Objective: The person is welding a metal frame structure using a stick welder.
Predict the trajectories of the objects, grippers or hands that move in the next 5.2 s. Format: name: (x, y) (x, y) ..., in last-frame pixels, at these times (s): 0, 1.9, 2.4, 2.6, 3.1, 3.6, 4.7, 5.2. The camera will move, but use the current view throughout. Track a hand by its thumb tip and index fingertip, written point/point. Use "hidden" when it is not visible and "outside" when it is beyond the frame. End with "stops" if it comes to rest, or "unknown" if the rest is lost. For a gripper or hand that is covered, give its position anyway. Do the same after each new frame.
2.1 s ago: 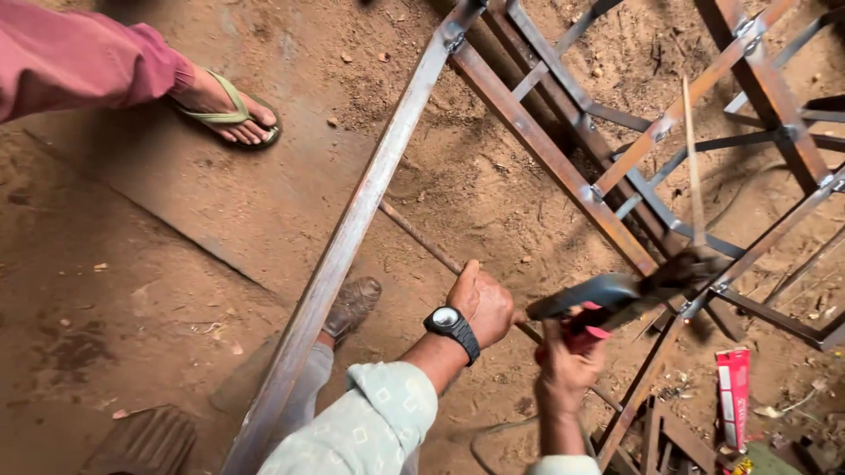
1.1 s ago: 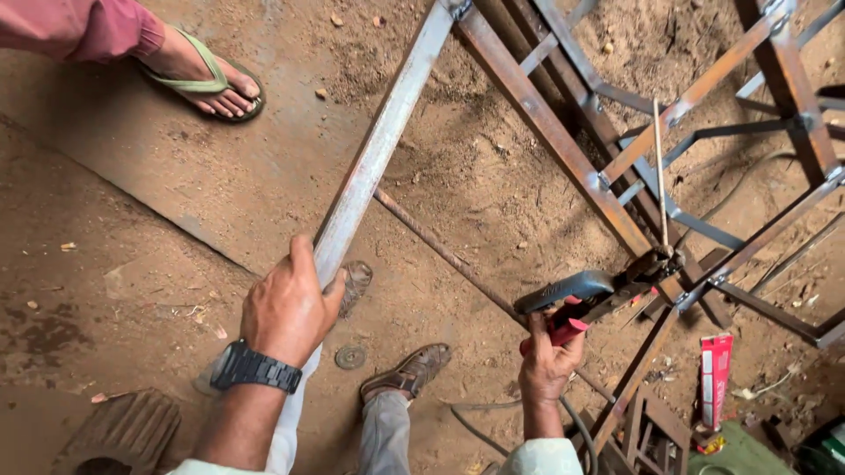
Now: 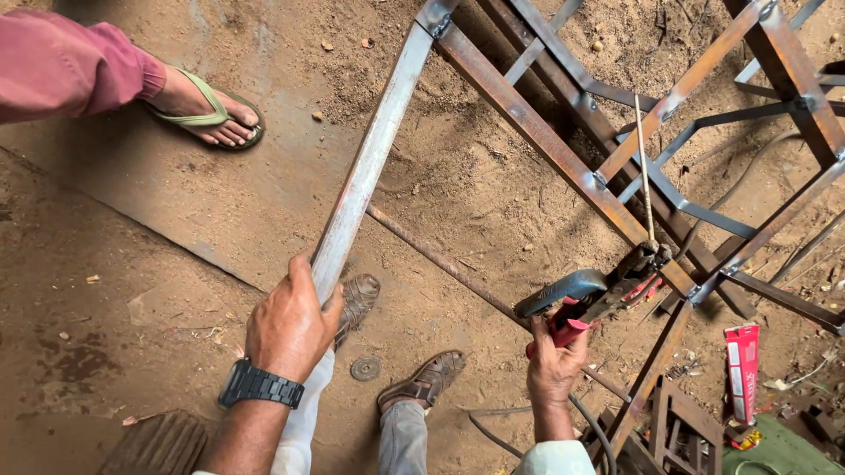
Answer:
blue and red electrode holder with welding rod: (589, 298) hidden hidden hidden (507, 212) (506, 218) (607, 404) outside

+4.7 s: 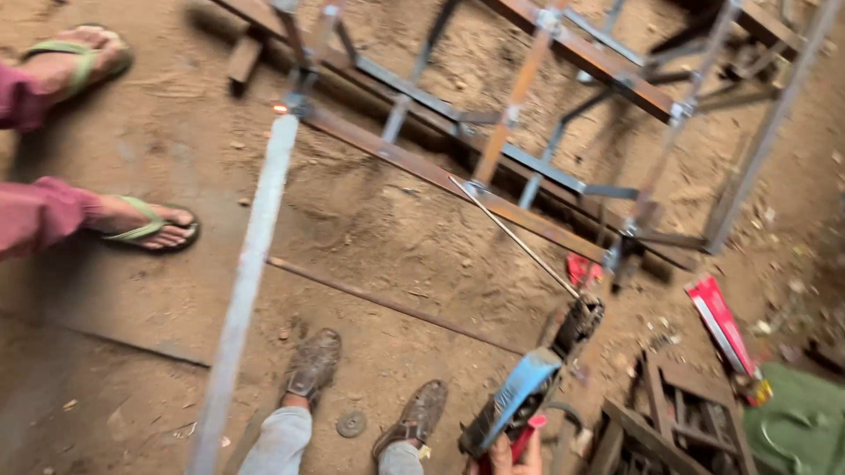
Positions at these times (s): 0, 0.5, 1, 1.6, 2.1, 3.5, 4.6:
blue and red electrode holder with welding rod: (532, 389) outside outside outside outside (661, 342) (669, 429)
right hand: (499, 435)/(518, 406) outside outside outside outside (664, 382)/(666, 369) (664, 450)/(653, 442)

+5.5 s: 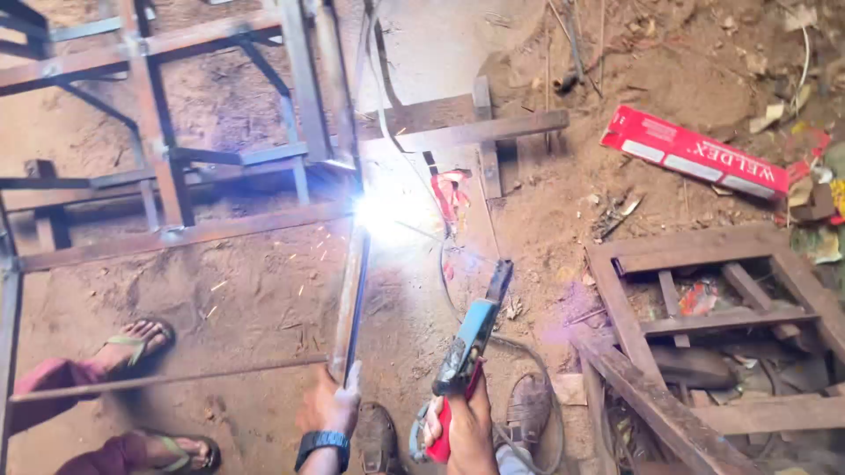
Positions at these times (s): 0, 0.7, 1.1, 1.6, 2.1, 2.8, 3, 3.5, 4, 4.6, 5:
right hand: (448, 383)/(458, 357) (448, 385)/(451, 371) (444, 384)/(451, 369) (445, 385)/(453, 361) (438, 381)/(440, 369) (437, 381)/(442, 370) (437, 389)/(447, 365) (438, 381)/(439, 371) (439, 386)/(447, 362) (439, 381)/(443, 366) (444, 387)/(450, 366)

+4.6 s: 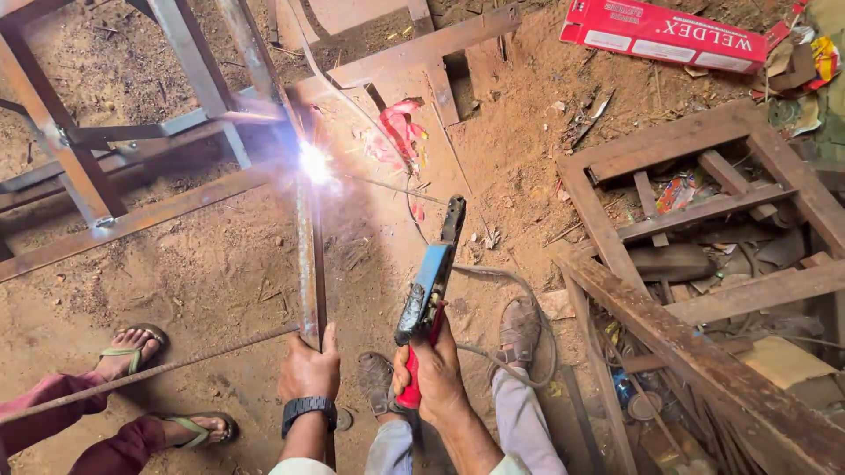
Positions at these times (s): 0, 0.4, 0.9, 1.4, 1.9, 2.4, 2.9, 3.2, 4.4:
blue and red electrode holder with welding rod: (430, 288) (441, 290) (433, 288) (434, 289) (433, 288) (435, 290) (432, 287) (444, 292) (442, 301)

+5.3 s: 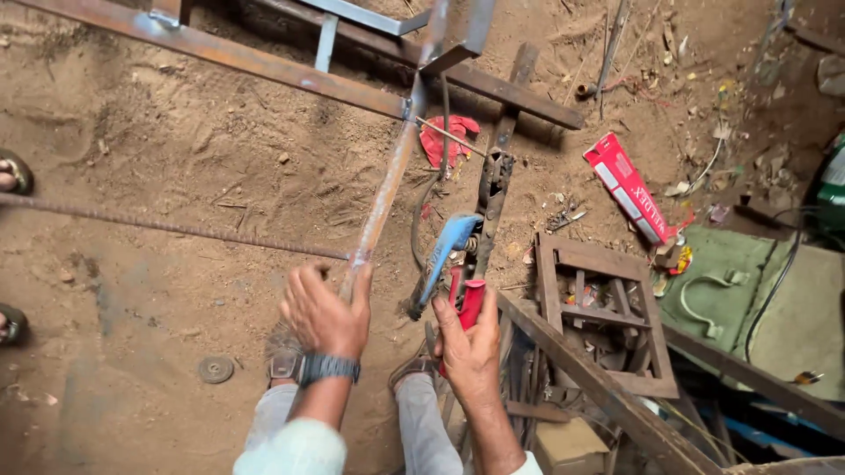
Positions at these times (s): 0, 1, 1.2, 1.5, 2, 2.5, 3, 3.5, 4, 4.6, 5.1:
left hand: (369, 270)/(326, 276) (441, 271)/(434, 265) (442, 269)/(433, 261) (442, 269)/(432, 260) (443, 267)/(438, 264) (442, 267)/(436, 260) (444, 267)/(433, 261) (446, 267)/(442, 261) stops

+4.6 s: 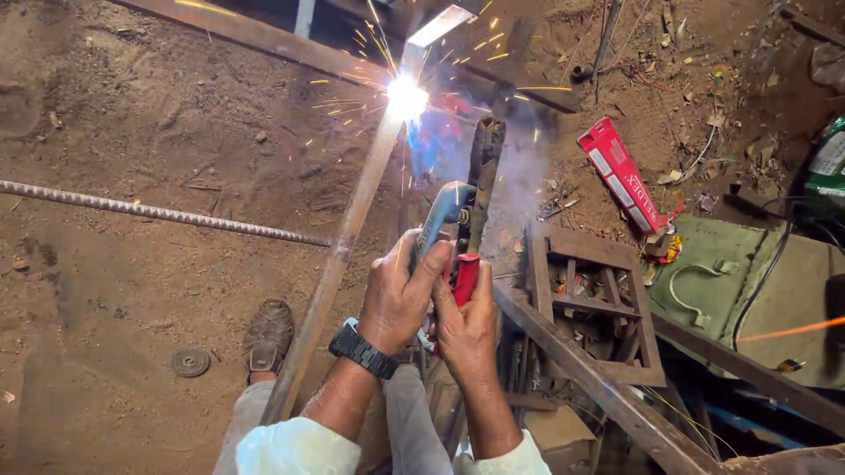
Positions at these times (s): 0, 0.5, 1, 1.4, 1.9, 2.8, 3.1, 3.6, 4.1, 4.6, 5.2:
blue and red electrode holder with welding rod: (466, 216) (466, 218) (465, 215) (464, 215) (488, 326) outside hidden hidden hidden hidden outside
left hand: (444, 245)/(435, 242) (444, 244)/(439, 246) (444, 243)/(438, 241) (443, 242)/(440, 244) (467, 371)/(456, 331) unknown
right hand: (435, 275)/(455, 273) (436, 278)/(455, 267) (435, 276)/(453, 267) (434, 273)/(452, 270) (449, 376)/(466, 357) outside unknown

